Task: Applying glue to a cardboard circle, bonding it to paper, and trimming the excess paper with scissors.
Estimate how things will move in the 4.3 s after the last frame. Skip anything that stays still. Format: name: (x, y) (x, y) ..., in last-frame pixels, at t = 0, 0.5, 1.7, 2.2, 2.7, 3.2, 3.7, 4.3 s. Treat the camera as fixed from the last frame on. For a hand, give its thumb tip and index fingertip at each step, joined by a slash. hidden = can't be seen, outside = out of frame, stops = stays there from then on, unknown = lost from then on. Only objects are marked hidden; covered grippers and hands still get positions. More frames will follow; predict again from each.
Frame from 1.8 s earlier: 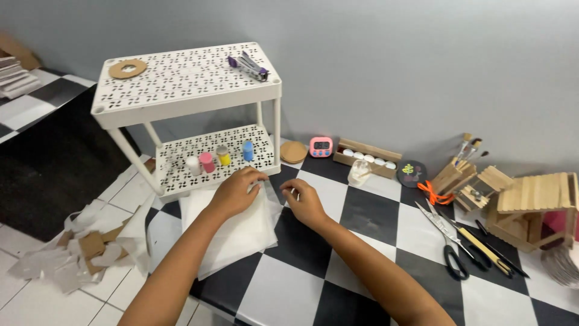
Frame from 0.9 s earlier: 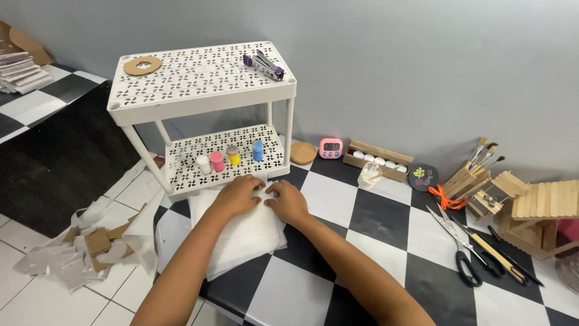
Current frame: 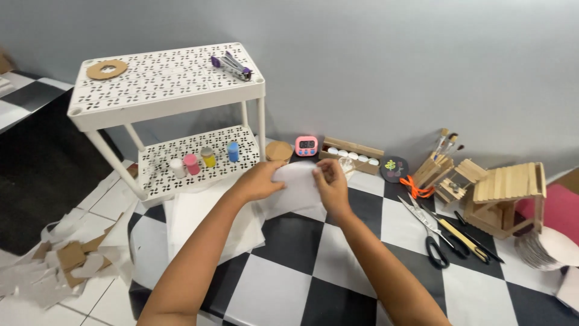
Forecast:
small translucent white paper sheet: (294, 188) (374, 201) (367, 212) (365, 193) (374, 199) (374, 196) (361, 208) (373, 209)
left hand: (285, 185)/(287, 168) (371, 201)/(365, 184) (352, 194)/(352, 186) (345, 183)/(340, 179) (350, 194)/(346, 187) (358, 213)/(363, 191) (342, 196)/(346, 179) (368, 213)/(370, 209)
right hand: (315, 170)/(318, 165) (377, 207)/(379, 199) (390, 201)/(391, 201) (397, 201)/(397, 200) (391, 202)/(395, 196) (380, 209)/(381, 203) (379, 215)/(385, 198) (385, 209)/(390, 193)

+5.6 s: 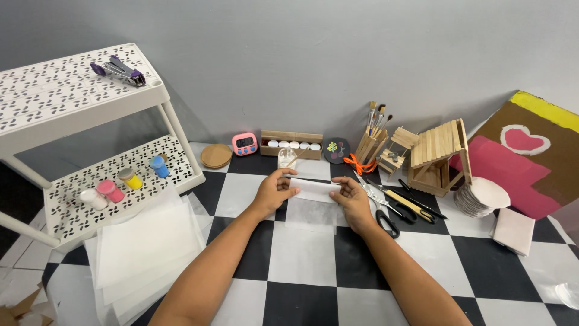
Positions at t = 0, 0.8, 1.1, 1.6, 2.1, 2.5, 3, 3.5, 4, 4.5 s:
small translucent white paper sheet: (312, 199) (308, 202) (308, 203) (307, 200) (310, 204) (308, 203) (301, 200) stops
cream-yellow utility knife: (404, 202) (404, 202) (404, 202) (404, 202) (404, 202) (381, 196) (353, 190) (333, 222) (326, 219) (322, 215)
left hand: (298, 192)/(295, 174) (291, 193)/(293, 187) (291, 192)/(296, 194) (304, 198)/(298, 199) (310, 207)/(305, 192) (314, 210)/(305, 192) (306, 205)/(298, 188) (306, 205)/(298, 182) stops
right hand: (328, 195)/(332, 180) (323, 204)/(320, 187) (323, 205)/(317, 200) (314, 212)/(313, 208) (382, 195)/(382, 193) (394, 195)/(396, 196) (357, 193)/(359, 192) (343, 228)/(344, 223) (334, 221)/(335, 218) (332, 222)/(335, 218)

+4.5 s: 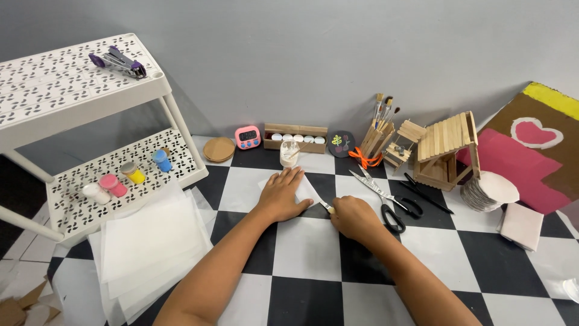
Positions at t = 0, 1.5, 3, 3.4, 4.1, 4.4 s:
cream-yellow utility knife: (330, 209) (333, 205) (326, 203) (329, 205) (328, 199) (328, 194)
left hand: (311, 200)/(302, 173) (312, 201)/(303, 173) (313, 207)/(309, 177) (316, 212)/(314, 182) stops
right hand: (337, 215)/(340, 212) (340, 206)/(342, 208) (330, 206)/(333, 207) (333, 207)/(338, 210) (331, 201)/(337, 205) (331, 197)/(336, 201)

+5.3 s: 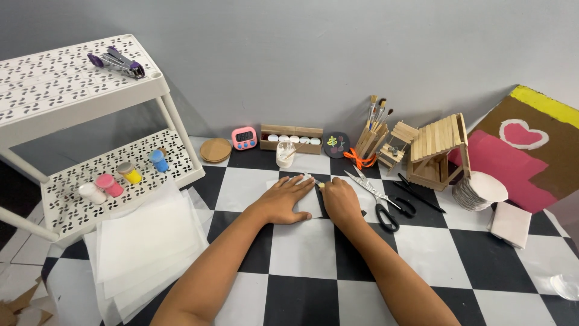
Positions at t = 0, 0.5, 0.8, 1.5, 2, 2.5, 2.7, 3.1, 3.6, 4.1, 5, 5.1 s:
small translucent white paper sheet: (306, 203) (306, 205) (304, 205) (287, 212) stops
translucent white paper half-sheet: hidden hidden hidden (302, 193) (304, 198) (305, 197) (301, 198) (199, 204) (148, 214) hidden hidden hidden
cream-yellow utility knife: (321, 186) (326, 187) (343, 191) (355, 179) (366, 198) stops
left hand: (314, 216)/(314, 184) (313, 219)/(315, 186) (312, 219)/(314, 187) (309, 196)/(311, 183) (308, 213)/(310, 189) (298, 186)/(299, 182) (289, 187)/(291, 183) (178, 200)/(184, 193) (113, 225)/(122, 212) (216, 174)/(212, 148) (226, 152)/(208, 144) (225, 151)/(206, 143)
right hand: (323, 189)/(331, 194) (330, 191)/(336, 194) (345, 193)/(350, 196) (353, 185)/(361, 180) (313, 201)/(313, 200) (320, 193)/(316, 192) (315, 196)/(311, 191) (217, 201)/(216, 201) (166, 214)/(168, 208) (228, 168)/(226, 155) (221, 160)/(219, 148) (221, 161)/(219, 149)

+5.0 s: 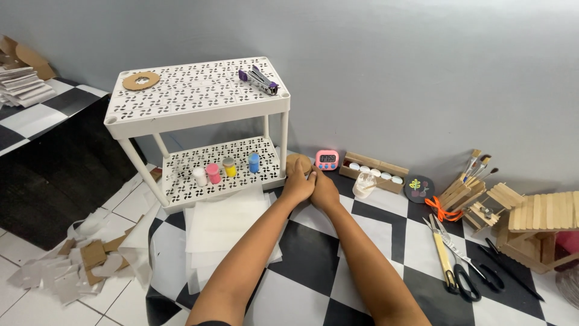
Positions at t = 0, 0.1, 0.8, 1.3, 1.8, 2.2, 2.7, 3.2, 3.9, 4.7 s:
small translucent white paper sheet: (374, 235) (374, 235) (374, 235) (374, 235) (374, 235) (384, 243) (389, 236) (400, 216) (396, 226) (395, 220)
solid brown cardboard circle: (298, 163) (298, 163) (302, 164) (359, 209) (382, 221) (382, 222) (379, 224) (383, 219) (385, 225) (379, 218)
left hand: (314, 172)/(298, 159) (313, 170)/(296, 158) (324, 183)/(313, 163) (350, 197)/(352, 201) (380, 215)/(373, 213) (369, 225)/(364, 215) (369, 210)/(369, 207) (382, 222)/(370, 188) (380, 223)/(377, 194) (380, 218)/(381, 214)
right hand: (311, 179)/(310, 166) (311, 179)/(310, 167) (319, 180)/(317, 167) (367, 218)/(370, 219) (393, 230)/(396, 226) (402, 225)/(398, 228) (398, 228)/(394, 229) (398, 226)/(396, 232) (396, 229)/(399, 223) (409, 225)/(410, 223)

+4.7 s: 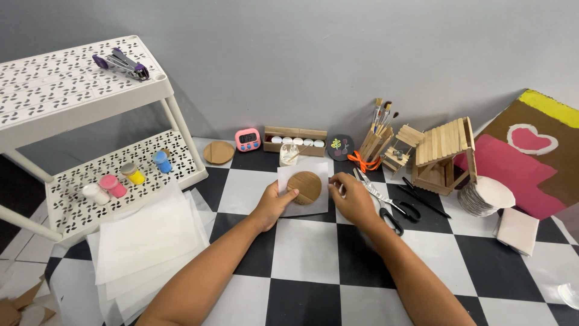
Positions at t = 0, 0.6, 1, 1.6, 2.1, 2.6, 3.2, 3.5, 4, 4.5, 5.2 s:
small translucent white paper sheet: (303, 189) (300, 188) (301, 185) (299, 184) (300, 184) (306, 193) (294, 177) (286, 173) (287, 173) (287, 173) (291, 175)
cream-yellow utility knife: (369, 194) (369, 194) (369, 194) (363, 183) (384, 198) (399, 205) stops
large black-handled scissors: (386, 201) (383, 206) (374, 207) (359, 212) (361, 216) (361, 216) (357, 210) (359, 211) (350, 207) (370, 198) (342, 186)
solid brown cardboard circle: (304, 187) (301, 186) (301, 184) (300, 183) (299, 183) (306, 194) (292, 176) (285, 172) (286, 173) (287, 173) (291, 175)
left hand: (300, 189)/(301, 184) (297, 187)/(298, 179) (293, 184)/(296, 175) (292, 184)/(293, 172) (293, 184)/(293, 172) (302, 193)/(306, 178) (285, 178)/(285, 166) (279, 175)/(275, 163) (280, 176)/(277, 164) (281, 176)/(278, 165) (287, 176)/(285, 163)
right hand: (329, 187)/(330, 185) (383, 203)/(383, 198) (370, 200)/(376, 195) (357, 203)/(365, 198) (380, 199)/(389, 195) (330, 195)/(329, 174) (348, 216)/(358, 206) (360, 221)/(364, 206) (359, 226)/(352, 200) (382, 212)/(372, 192) (344, 193)/(329, 191)

